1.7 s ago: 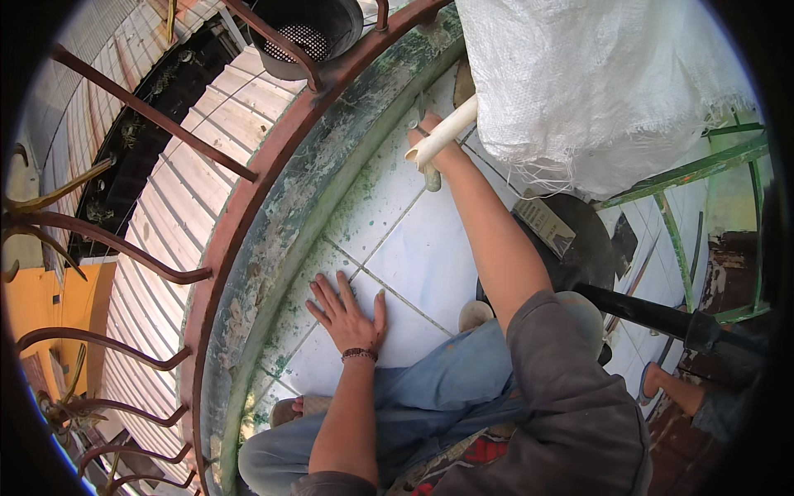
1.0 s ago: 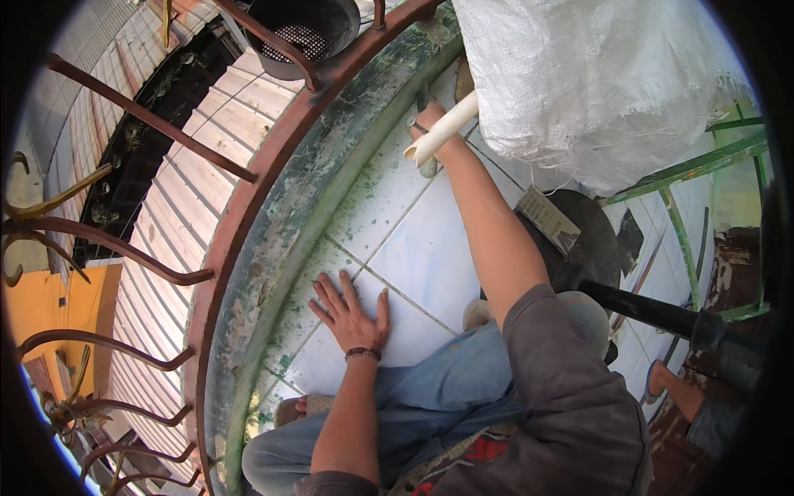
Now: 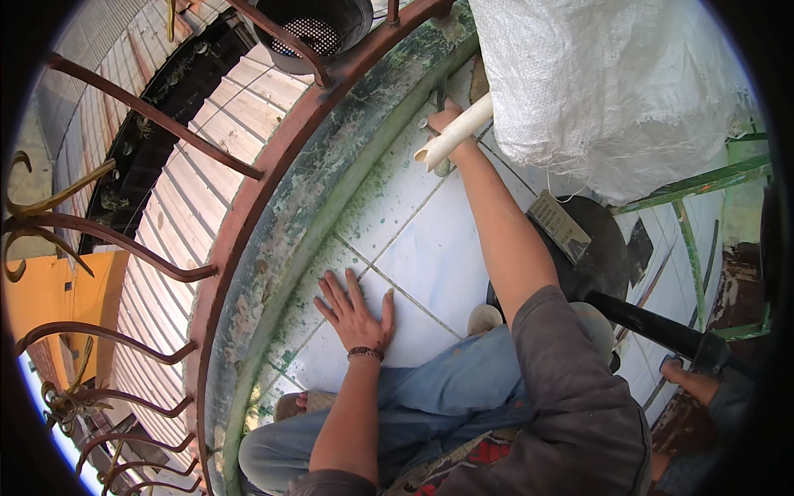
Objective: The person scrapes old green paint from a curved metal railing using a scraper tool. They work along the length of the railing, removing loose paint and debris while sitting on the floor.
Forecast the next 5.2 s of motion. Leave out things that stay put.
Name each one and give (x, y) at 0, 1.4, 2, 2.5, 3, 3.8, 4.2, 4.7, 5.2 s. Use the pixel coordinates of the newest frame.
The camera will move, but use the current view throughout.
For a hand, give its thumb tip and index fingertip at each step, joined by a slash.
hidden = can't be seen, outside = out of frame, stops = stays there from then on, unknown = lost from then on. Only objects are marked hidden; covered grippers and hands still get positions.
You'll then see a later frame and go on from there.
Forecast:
metal paint scraper with yellow-green handle: (442, 122) (394, 171) (403, 160) (388, 173) (370, 164) (391, 164) (405, 158) (410, 174) (402, 156)
right hand: (429, 121)/(426, 106) (385, 170)/(399, 134) (395, 160)/(405, 128) (382, 175)/(397, 147) (368, 146)/(389, 135) (399, 136)/(388, 142) (415, 127)/(395, 143) (392, 148)/(393, 156) (396, 140)/(409, 128)

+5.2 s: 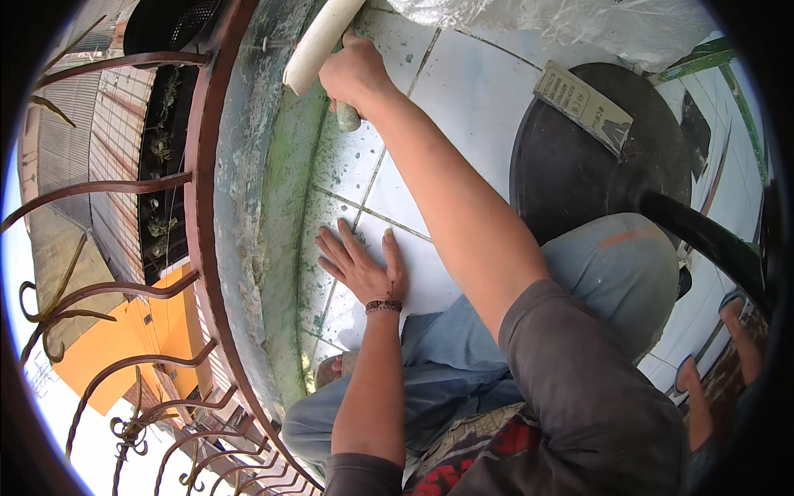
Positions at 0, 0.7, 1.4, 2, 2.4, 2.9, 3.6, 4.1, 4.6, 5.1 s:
metal paint scraper with yellow-green handle: (347, 79) (378, 62) (440, 223) (450, 213) (430, 207) (426, 223) (420, 246) (414, 270) (426, 264) (418, 259)
left hand: (388, 235)/(338, 222) (387, 234)/(339, 218) (408, 249)/(386, 246) (386, 312)/(374, 296) (409, 301)/(386, 284) (349, 373)/(315, 358) (318, 331)/(303, 320) (332, 332)/(306, 321) (331, 313)/(314, 300) (297, 299)/(254, 287)
right hand: (326, 68)/(346, 47) (353, 59)/(344, 70) (418, 241)/(401, 205) (465, 244)/(430, 194) (461, 231)/(418, 195) (439, 252)/(390, 229) (437, 270)/(411, 232) (435, 293)/(405, 258) (432, 305)/(416, 239) (438, 287)/(414, 232)

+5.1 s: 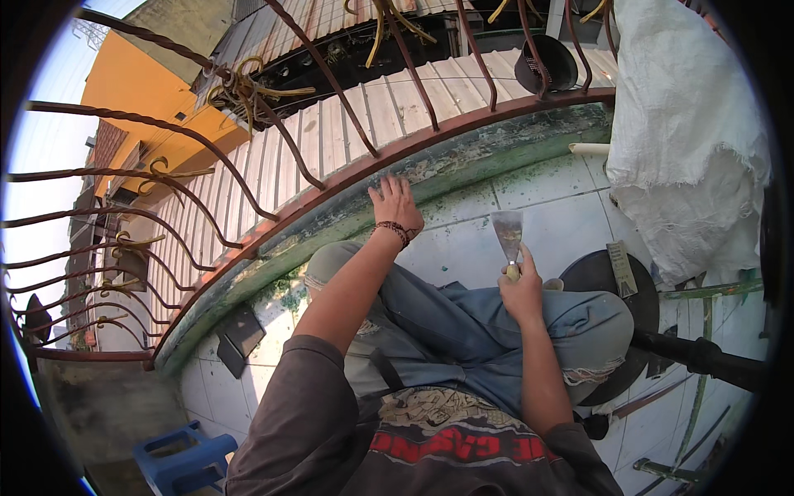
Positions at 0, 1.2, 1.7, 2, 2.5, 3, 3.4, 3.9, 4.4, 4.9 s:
metal paint scraper with yellow-green handle: (511, 254) (522, 180) (514, 189) (514, 183) (528, 181) (520, 190) (511, 200) stops
left hand: (412, 212)/(400, 177) (491, 204)/(477, 160) (515, 192)/(516, 163) (515, 190)/(514, 162) (523, 191)/(524, 161) (518, 197)/(521, 169) (513, 199)/(520, 174) (515, 198)/(523, 171) (515, 196)/(522, 172) (511, 201)/(522, 178)
right hand: (505, 275)/(521, 243) (520, 187)/(527, 175) (514, 191)/(518, 181) (516, 187)/(517, 175) (534, 187)/(534, 175) (522, 197)/(523, 183) (512, 208)/(517, 193) stops

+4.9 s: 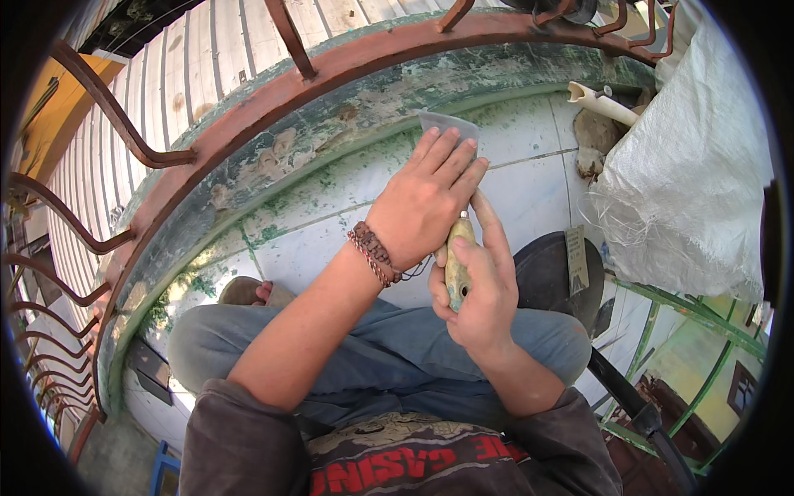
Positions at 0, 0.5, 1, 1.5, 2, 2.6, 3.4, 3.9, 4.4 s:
metal paint scraper with yellow-green handle: (460, 208) (456, 210) (458, 212) (456, 209) (452, 210) (450, 199) (463, 197) (475, 192) (472, 192)
left hand: (458, 196)/(483, 158) (455, 194)/(482, 158) (455, 194)/(484, 158) (454, 193)/(482, 156) (450, 192)/(480, 155) (448, 180)/(470, 130) (456, 188)/(480, 139) (464, 182)/(493, 134) (461, 177)/(493, 131)
right hand: (466, 240)/(467, 190) (463, 241)/(463, 191) (464, 244)/(464, 190) (466, 240)/(463, 187) (458, 239)/(456, 187) (460, 242)/(466, 184) (474, 223)/(468, 177) (490, 228)/(480, 172) (487, 222)/(479, 168)

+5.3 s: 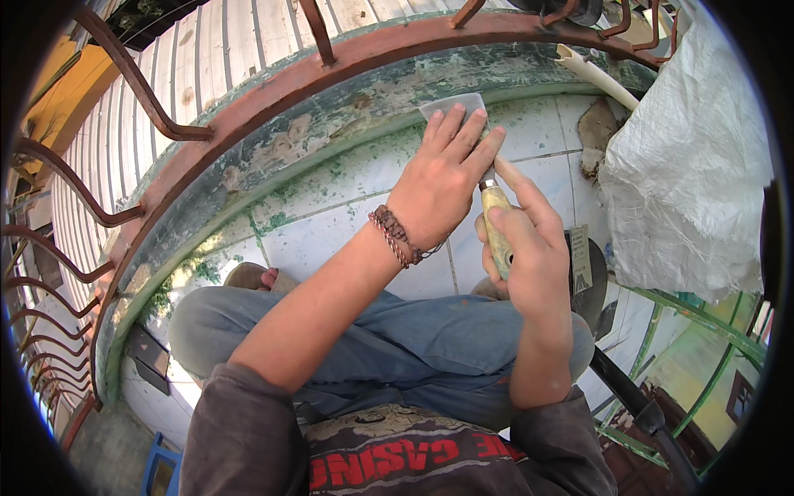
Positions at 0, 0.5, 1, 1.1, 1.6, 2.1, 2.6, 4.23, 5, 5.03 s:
metal paint scraper with yellow-green handle: (484, 181) (489, 179) (492, 180) (483, 177) (481, 174) (482, 175) (483, 172) (449, 138) (455, 126) (460, 129)
right hand: (500, 209)/(487, 160) (507, 208)/(490, 158) (511, 206)/(494, 159) (500, 205)/(485, 160) (496, 202)/(484, 158) (497, 201)/(484, 156) (493, 198)/(481, 155) (457, 181)/(464, 137) (461, 161)/(467, 126) (466, 162)/(470, 127)

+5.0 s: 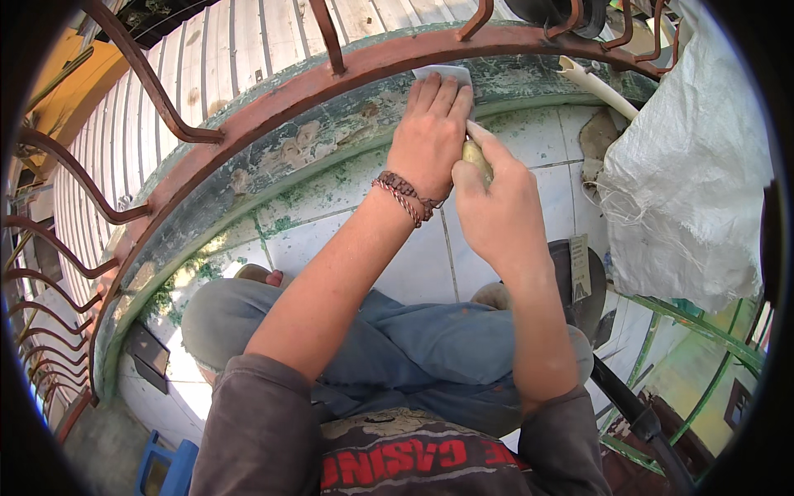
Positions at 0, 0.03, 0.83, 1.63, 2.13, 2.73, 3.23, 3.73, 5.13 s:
metal paint scraper with yellow-green handle: (463, 131) (467, 134) (466, 141) (465, 158) (466, 157) (450, 142) (450, 140) (457, 146) (463, 160)
left hand: (465, 124)/(470, 85) (469, 128)/(473, 89) (466, 134)/(468, 95) (462, 148)/(466, 104) (461, 146)/(461, 102) (454, 133)/(456, 91) (453, 128)/(454, 86) (463, 146)/(473, 97) (468, 158)/(466, 108)
right hand: (468, 165)/(474, 131) (473, 167)/(478, 133) (476, 177)/(478, 143) (474, 194)/(476, 154) (471, 197)/(476, 152) (461, 186)/(464, 148) (461, 178)/(466, 138) (487, 152)/(459, 139) (520, 139)/(475, 174)

